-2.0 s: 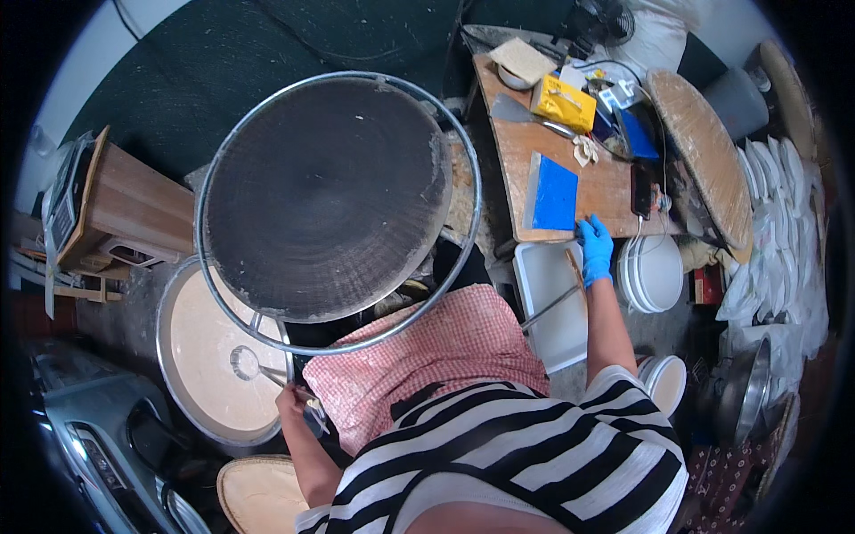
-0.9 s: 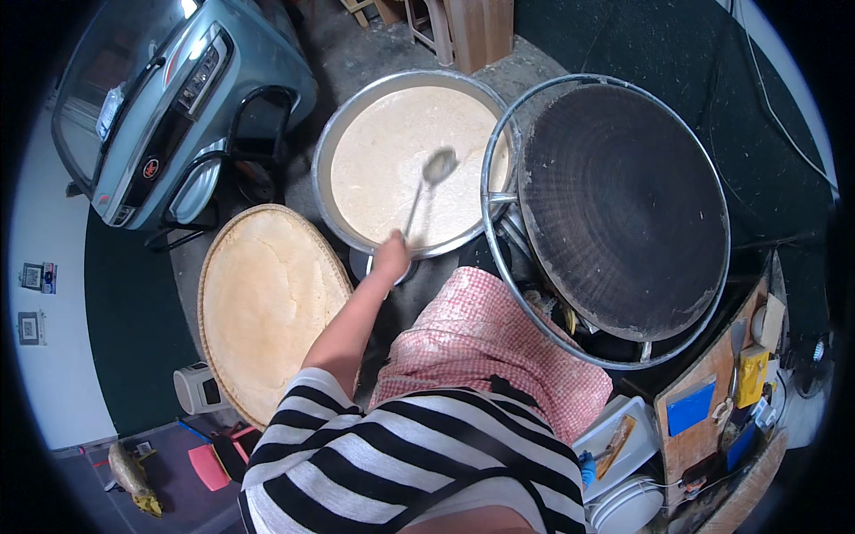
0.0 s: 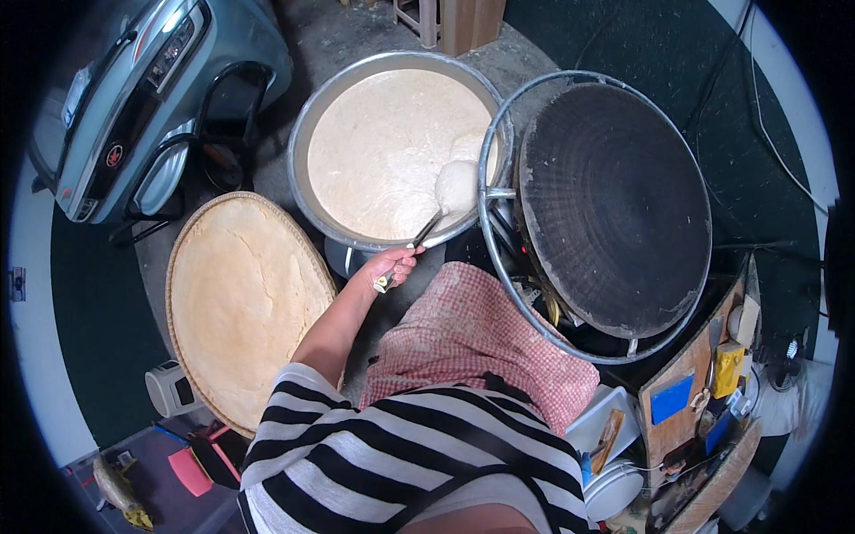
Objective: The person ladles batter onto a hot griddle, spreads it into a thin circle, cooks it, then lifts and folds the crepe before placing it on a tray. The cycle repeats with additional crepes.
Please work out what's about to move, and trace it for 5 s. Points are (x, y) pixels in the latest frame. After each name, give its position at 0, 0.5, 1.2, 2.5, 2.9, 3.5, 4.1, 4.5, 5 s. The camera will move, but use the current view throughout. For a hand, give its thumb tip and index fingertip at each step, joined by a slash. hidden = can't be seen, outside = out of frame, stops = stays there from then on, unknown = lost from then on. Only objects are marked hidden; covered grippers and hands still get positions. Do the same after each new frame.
metal ladle: (436, 219) (413, 201) (388, 176) (548, 128) (444, 163) (404, 216) stops
T-shaped wooden spreader with metal handle: (600, 446) (605, 478) (598, 456) (638, 161) (594, 171) (583, 206) (604, 256) (598, 250) (598, 253)
left hand: (411, 249)/(421, 250) (390, 245)/(400, 242) (358, 218)/(374, 219) (517, 215)/(519, 196) (428, 230)/(438, 224) (480, 266)/(474, 259) (499, 258)/(495, 264) (492, 241)/(488, 244) (497, 257)/(494, 259)
right hand: (585, 451)/(578, 455) (580, 456)/(569, 463) (571, 451)/(560, 456) (629, 184)/(641, 160) (598, 207)/(597, 175) (587, 251)/(589, 215) (606, 307)/(607, 266) stops

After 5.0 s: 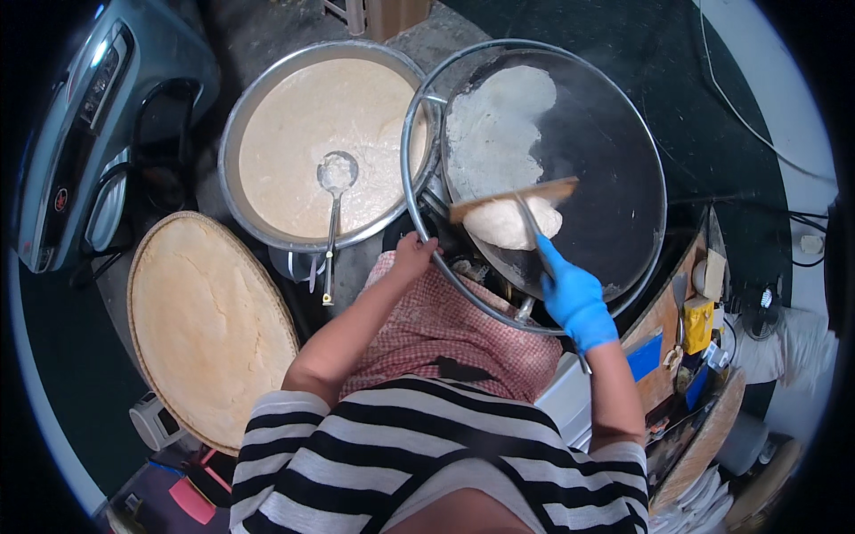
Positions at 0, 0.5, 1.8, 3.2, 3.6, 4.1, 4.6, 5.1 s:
T-shaped wooden spreader with metal handle: (532, 226) (544, 234) (530, 228) (534, 226) (518, 210) (524, 211) (532, 216) (532, 215)
left hand: (436, 239)/(434, 242) (415, 227)/(417, 225) (433, 240)/(433, 244) (416, 214)/(421, 220) (445, 259)/(445, 263) (417, 211)/(421, 216) (441, 248)/(439, 254) (415, 217)/(420, 222)
right hand: (548, 279)/(543, 236) (559, 287)/(554, 244) (548, 282)/(542, 241) (552, 280)/(546, 240) (538, 261)/(533, 221) (542, 264)/(537, 222) stops

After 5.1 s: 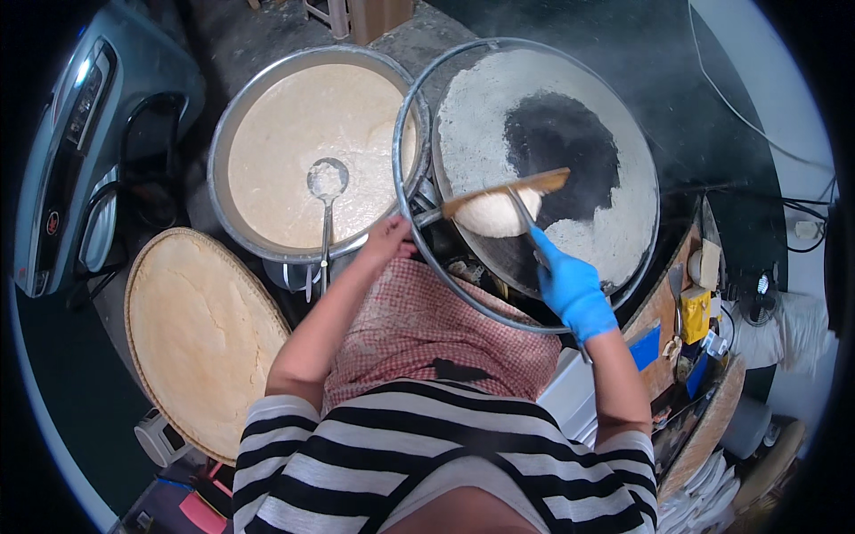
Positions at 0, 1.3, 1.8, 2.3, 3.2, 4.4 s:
T-shaped wooden spreader with metal handle: (525, 216) (545, 150) (554, 152) (566, 176) (573, 186) (565, 187)
left hand: (408, 222)/(413, 227) (417, 247)/(422, 247) (386, 194)/(383, 196) (413, 254)/(422, 259) (411, 231)/(414, 238) (394, 209)/(395, 208)
right hand: (544, 267)/(536, 227) (594, 173)/(570, 151) (587, 194)/(575, 166) (589, 215)/(581, 187) (594, 224)/(587, 195) (589, 227)/(581, 198)

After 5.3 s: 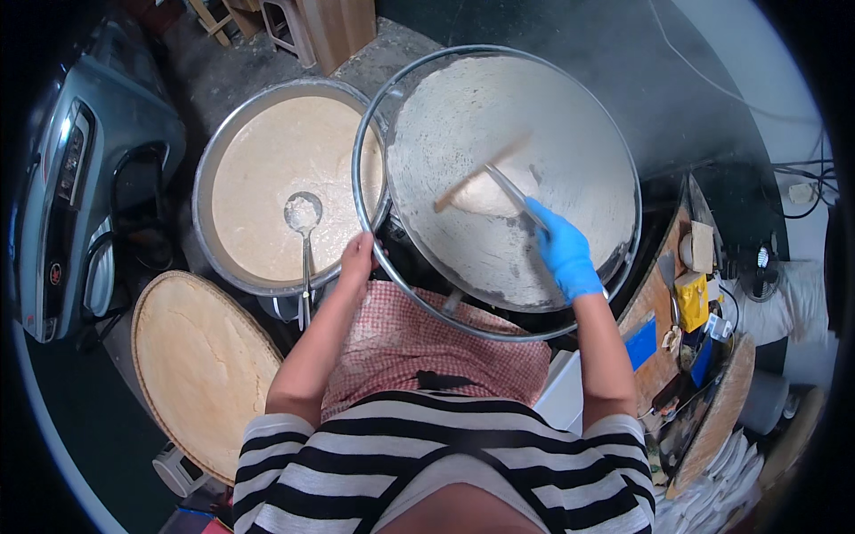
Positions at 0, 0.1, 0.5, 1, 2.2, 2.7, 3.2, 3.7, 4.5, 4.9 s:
T-shaped wooden spreader with metal handle: (512, 191) (524, 203) (470, 196) (552, 148) (547, 261) (359, 191) (454, 274) (393, 251) (381, 258) (406, 276)
blue plastic scraper: (641, 340) (641, 340) (641, 340) (641, 340) (641, 340) (641, 340) (641, 340) (641, 340) (619, 371) (586, 361)
left hand: (368, 233)/(377, 238) (374, 255)/(385, 260) (384, 280)/(395, 285) (393, 293)/(402, 296) (424, 295)/(426, 301) (403, 274)/(407, 282) (473, 308)/(478, 306) (411, 285)/(420, 275) (400, 301)/(409, 288) (385, 291)/(411, 314)
right hand: (543, 229)/(532, 199) (557, 244)/(547, 216) (516, 211)/(507, 197) (584, 160)/(575, 148) (573, 277)/(568, 268) (397, 200)/(397, 189) (480, 327)/(486, 302) (617, 375)/(619, 374) (603, 377)/(602, 368) (582, 341)/(574, 324)

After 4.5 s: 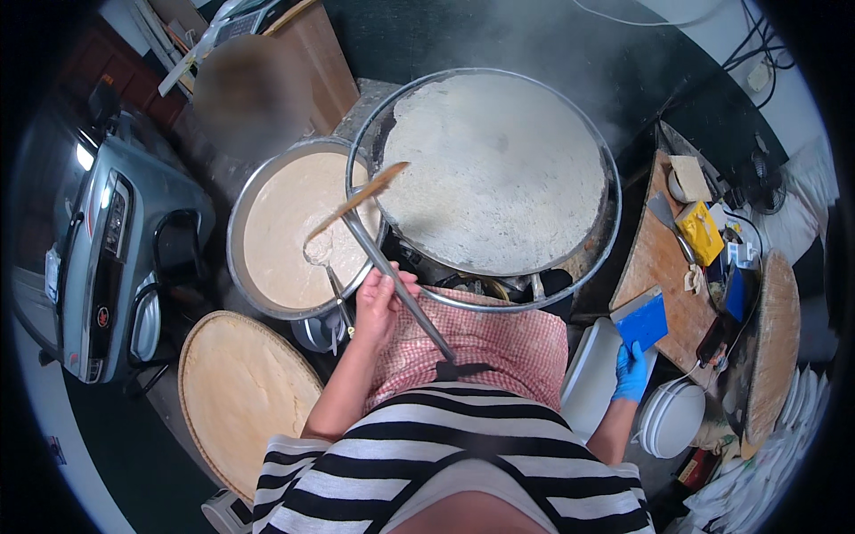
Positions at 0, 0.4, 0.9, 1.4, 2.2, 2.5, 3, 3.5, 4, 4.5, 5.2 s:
T-shaped wooden spreader with metal handle: (367, 243) (389, 253) (417, 263) (358, 261) (367, 267) (365, 267) (368, 264) (416, 244) (476, 247) (424, 239) (413, 244)
blue plastic scraper: (640, 320) (570, 291) (513, 295) (499, 259) (473, 260) (461, 276) (489, 274) (489, 288) (525, 271) (546, 284) (502, 290)
left hand: (389, 276)/(396, 266) (374, 267)/(401, 287) (397, 280)/(408, 304) (347, 286)/(373, 303) (358, 289)/(382, 306) (357, 287)/(381, 304) (358, 286)/(383, 303) (407, 269)/(421, 287) (463, 275)/(471, 292) (416, 271)/(431, 287) (406, 277)/(420, 290)
right hand: (636, 342)/(634, 336) (581, 291)/(572, 280) (536, 288)/(513, 272) (531, 277)/(516, 256) (504, 279)/(490, 254) (483, 294)/(464, 267) (511, 289)/(496, 263) (534, 313)/(511, 282) (569, 302)/(544, 263) (546, 299)/(541, 279) (525, 318)/(511, 286)

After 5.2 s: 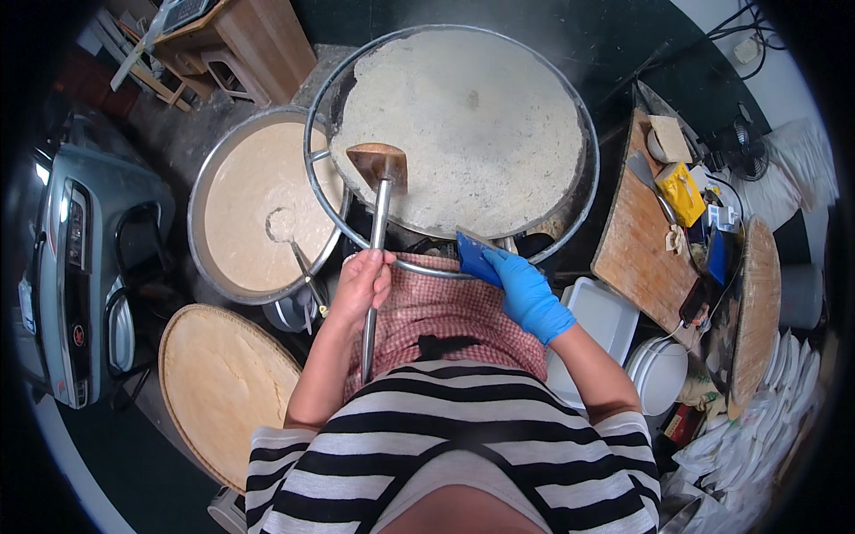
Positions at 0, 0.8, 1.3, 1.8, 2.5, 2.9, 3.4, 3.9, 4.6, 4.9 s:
T-shaped wooden spreader with metal handle: (381, 212) (346, 207) (353, 204) (355, 207) (353, 202) (357, 205) (315, 213) (308, 206) (318, 203) (310, 209)
blue plastic scraper: (482, 258) (504, 161) (497, 161) (504, 202) (556, 181) (526, 243) (578, 136) (556, 128) (551, 127) (553, 91)
left hand: (376, 249)/(392, 262) (359, 248)/(368, 256) (364, 246)/(372, 254) (366, 249)/(374, 257) (364, 246)/(373, 252) (369, 247)/(376, 253) (333, 246)/(341, 249) (332, 237)/(338, 243) (341, 236)/(346, 242) (335, 238)/(339, 246)
right hand: (506, 283)/(489, 250) (516, 175)/(501, 154) (520, 180)/(500, 159) (534, 226)/(506, 202) (580, 198)/(563, 180) (554, 263)/(533, 235) (593, 160)/(581, 135) (566, 140)/(559, 127) (570, 146)/(559, 133) (571, 113)/(557, 96)

